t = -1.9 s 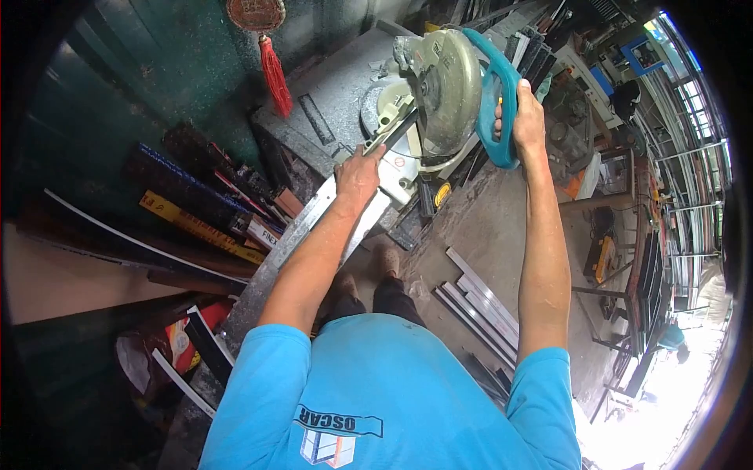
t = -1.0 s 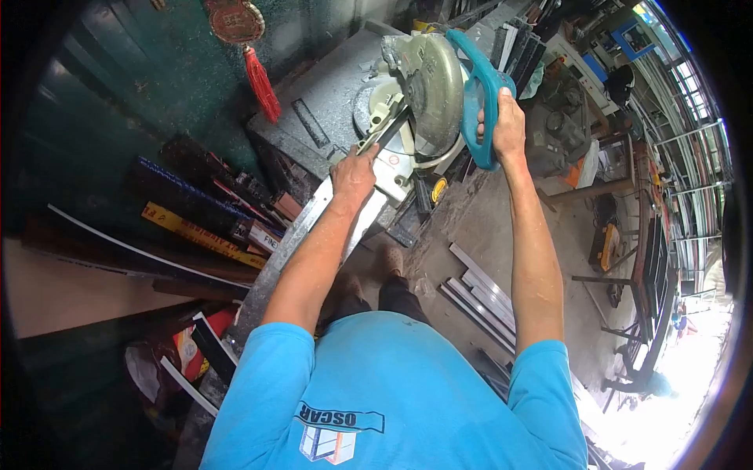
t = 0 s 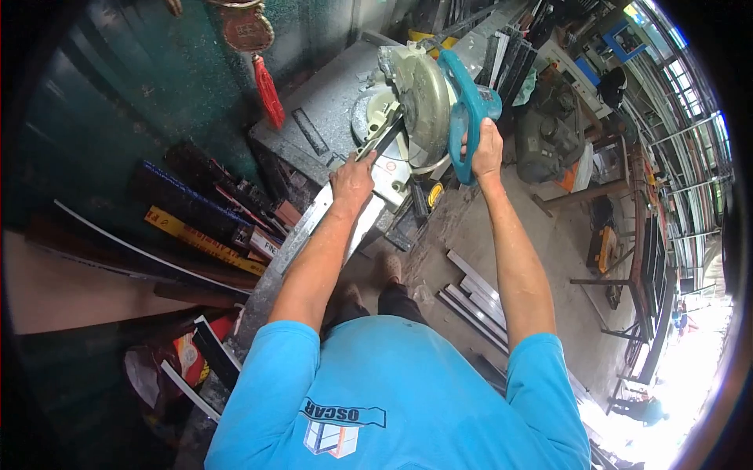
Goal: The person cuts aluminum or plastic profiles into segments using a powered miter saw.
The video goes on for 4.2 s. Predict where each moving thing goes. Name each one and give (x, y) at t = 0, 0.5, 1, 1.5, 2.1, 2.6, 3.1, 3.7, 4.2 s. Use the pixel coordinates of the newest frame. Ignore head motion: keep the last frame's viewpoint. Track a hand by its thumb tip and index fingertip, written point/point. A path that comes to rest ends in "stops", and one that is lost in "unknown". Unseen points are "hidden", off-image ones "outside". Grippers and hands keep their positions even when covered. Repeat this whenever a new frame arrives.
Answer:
miter saw with teal handle: (433, 106) (442, 81) (441, 82) (440, 88) (436, 95) (436, 95) (438, 101) stops
black and white aluminum profile: (354, 172) (352, 174) (357, 195) (365, 180) stops
left hand: (367, 168)/(373, 153) (364, 176)/(366, 156) (373, 192)/(366, 172) (372, 163)/(373, 171) stops
right hand: (488, 117)/(471, 126) (500, 39)/(482, 70) (504, 42)/(477, 67) (501, 59)/(482, 84) (499, 74)/(481, 93) (500, 77)/(480, 95) (497, 92)/(477, 106) (494, 101)/(476, 113) (494, 102)/(476, 113)

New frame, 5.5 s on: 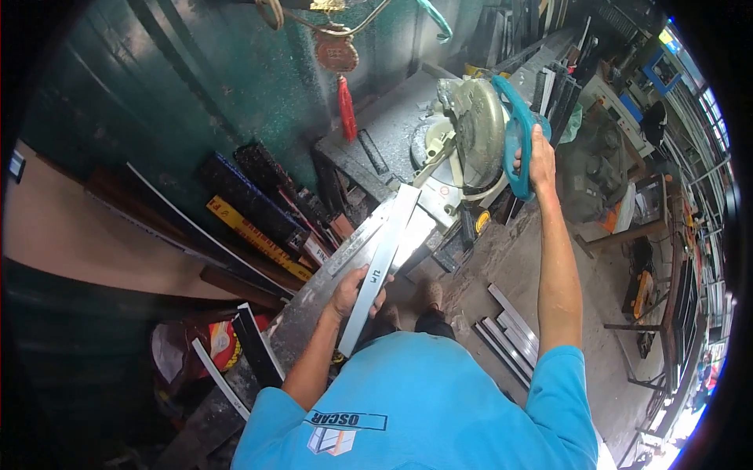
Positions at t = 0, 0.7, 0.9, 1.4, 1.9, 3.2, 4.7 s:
miter saw with teal handle: (486, 133) (488, 133) (487, 131) (490, 127) (491, 130) (495, 120) (487, 123)
black and white aluminum profile: (380, 268) (240, 359) (221, 393) (228, 401) (237, 357) stops
black and white aluminum profile: (219, 380) (219, 380) (219, 380) (219, 380) (230, 396) (402, 196) (409, 198)
left hand: (363, 262)/(389, 279) (270, 352)/(257, 351) (249, 376)/(239, 375) (253, 382)/(238, 383) (235, 394)/(228, 397) (414, 202)/(423, 184) (419, 191)/(427, 175)
right hand: (538, 126)/(521, 141) (544, 118)/(528, 131) (544, 116)/(528, 132) (548, 112)/(531, 126) (547, 115)/(533, 126) (546, 87)/(527, 111) (543, 97)/(525, 119)

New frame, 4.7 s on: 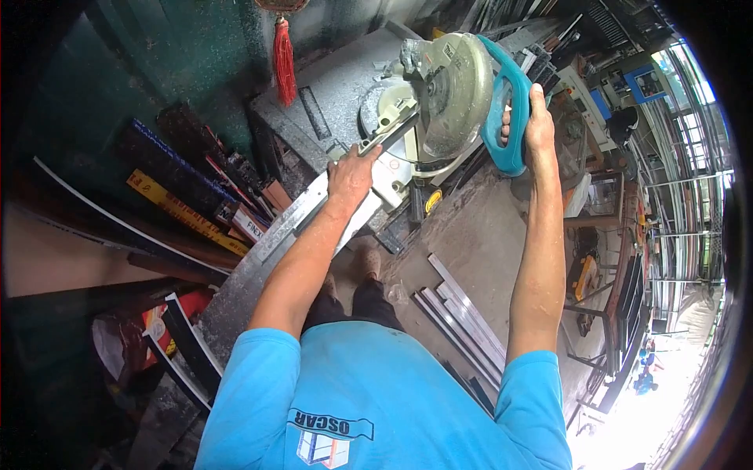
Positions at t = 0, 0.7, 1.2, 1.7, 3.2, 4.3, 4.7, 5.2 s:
miter saw with teal handle: (462, 99) (460, 101) (460, 102) (461, 100) (461, 112) (462, 102) (460, 105) (454, 112)
right hand: (538, 85)/(508, 103) (534, 93)/(505, 111) (534, 96)/(503, 113) (535, 91)/(505, 109) (524, 120)/(494, 134) (535, 93)/(506, 113) (532, 101)/(501, 117) (516, 134)/(487, 144)

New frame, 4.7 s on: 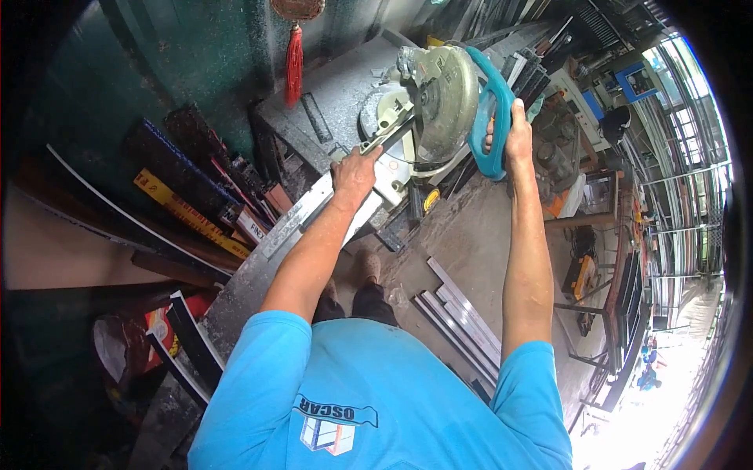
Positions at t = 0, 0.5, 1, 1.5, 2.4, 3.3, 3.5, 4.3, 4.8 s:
miter saw with teal handle: (454, 106) (448, 113) (458, 94) (464, 90) (467, 96) (457, 101) (456, 102) (454, 104) (454, 109)
black and white aluminum profile: (355, 172) (355, 172) (357, 171) (346, 208) (347, 208) (377, 171) stops
left hand: (368, 163)/(378, 150) (368, 164)/(378, 150) (371, 165)/(378, 149) (345, 217)/(343, 201) (357, 210)/(351, 188) (382, 160)/(382, 170) stops
right hand: (520, 100)/(492, 116) (507, 131)/(480, 142) (528, 74)/(499, 94) (538, 62)/(506, 84) (535, 66)/(503, 88) (522, 92)/(498, 110) (522, 93)/(498, 111) (520, 98)/(496, 118) (517, 110)/(489, 129)

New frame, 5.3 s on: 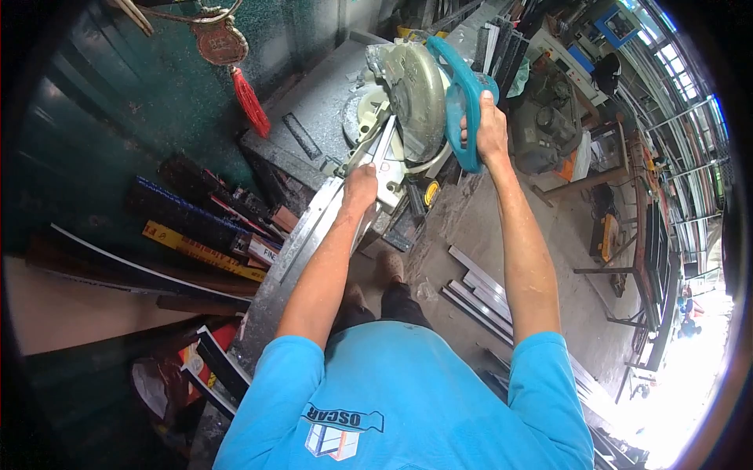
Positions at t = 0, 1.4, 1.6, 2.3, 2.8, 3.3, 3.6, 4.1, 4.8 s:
miter saw with teal handle: (426, 102) (433, 75) (431, 77) (429, 78) (429, 79) (427, 76) (426, 75) (428, 78) (428, 84)
black and white aluminum profile: (367, 180) (346, 225) (312, 208) (335, 202) (337, 191) (345, 184) (348, 184) stops
left hand: (371, 164)/(374, 173) (338, 214)/(363, 227) (298, 206)/(315, 192) (345, 193)/(354, 193) (347, 197)/(355, 167) (354, 183)/(364, 158) stops
right hand: (488, 92)/(466, 112) (496, 22)/(471, 54) (491, 24)/(473, 58) (494, 22)/(474, 58) (494, 22)/(474, 57) (495, 23)/(472, 56) (496, 21)/(472, 55) (489, 28)/(472, 60) (492, 44)/(471, 78)

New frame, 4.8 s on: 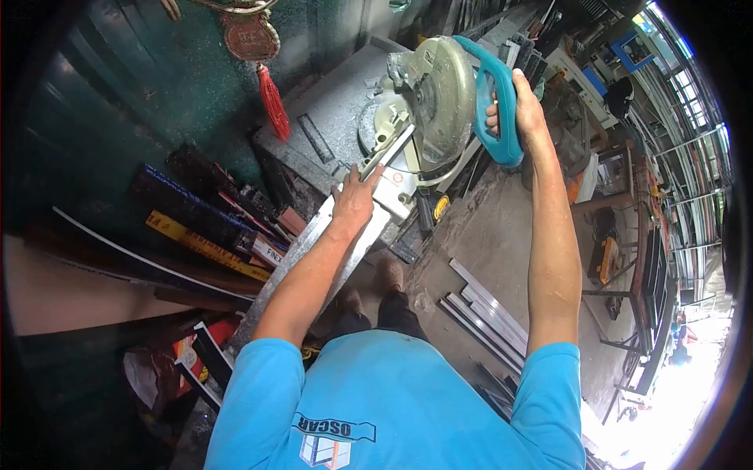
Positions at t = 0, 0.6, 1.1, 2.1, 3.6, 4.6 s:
miter saw with teal handle: (452, 101) (452, 72) (455, 64) stops
black and white aluminum profile: (362, 187) (360, 202) stops
left hand: (366, 192)/(378, 166) (344, 171)/(345, 164) (392, 124)/(398, 111) (397, 121)/(397, 121) (406, 118)/(405, 116) (398, 113)/(398, 113)
right hand: (519, 67)/(494, 98) (487, 25)/(496, 51) (488, 23)/(497, 46) (490, 25)/(498, 52) stops

